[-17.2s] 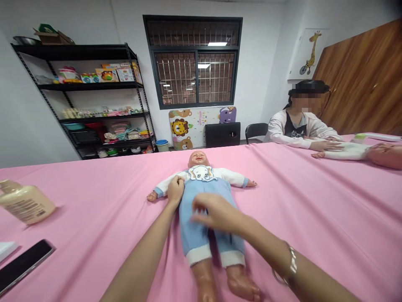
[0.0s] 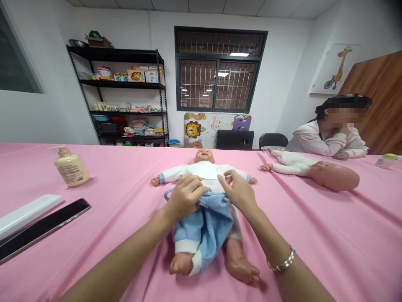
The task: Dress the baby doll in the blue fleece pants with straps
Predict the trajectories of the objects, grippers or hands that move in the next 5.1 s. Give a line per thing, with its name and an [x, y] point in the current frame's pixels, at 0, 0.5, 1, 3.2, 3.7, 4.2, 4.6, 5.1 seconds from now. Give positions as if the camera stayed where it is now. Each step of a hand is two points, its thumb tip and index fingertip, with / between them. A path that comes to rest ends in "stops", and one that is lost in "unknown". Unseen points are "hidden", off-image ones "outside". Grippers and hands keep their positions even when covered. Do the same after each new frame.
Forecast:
baby doll in white top with blue cuffs: [207, 183] [206, 180] [205, 178] [206, 174] [208, 179] [204, 183] [204, 183] [208, 189]
blue fleece pants with straps: [204, 223] [209, 232] [213, 232] [208, 196] [211, 203] [210, 210] [210, 214] [208, 221]
left hand: [201, 197]/[212, 193] [208, 221]/[213, 222] [209, 210]/[221, 203] [188, 180]/[191, 177] [189, 178]/[193, 181] [175, 175]/[176, 176] [181, 179]/[185, 179] unknown
right hand: [217, 180]/[220, 183] [231, 176]/[222, 183] [209, 186]/[213, 171] unknown

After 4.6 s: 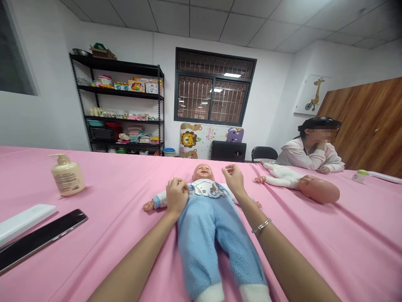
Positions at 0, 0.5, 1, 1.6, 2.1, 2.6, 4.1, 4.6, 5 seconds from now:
baby doll in white top with blue cuffs: [206, 196] [210, 200] [209, 207] [210, 200] [200, 205] [199, 201] [205, 200] stops
blue fleece pants with straps: [212, 225] [211, 232] [209, 241] [215, 230] [206, 232] [200, 233] [208, 230] [209, 229] [206, 226]
right hand: [222, 170]/[224, 171] [162, 204]/[161, 195] [187, 165]/[187, 160] [193, 170]/[195, 179] unknown

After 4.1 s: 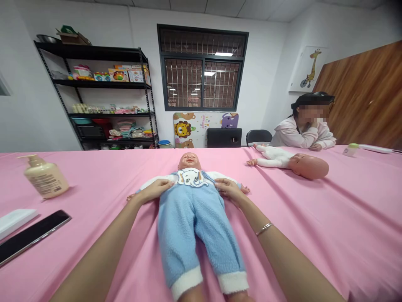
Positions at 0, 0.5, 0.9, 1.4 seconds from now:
left hand: [176, 185]/[172, 190] [173, 182]/[173, 187] [170, 176]/[172, 185] [170, 177]/[170, 187]

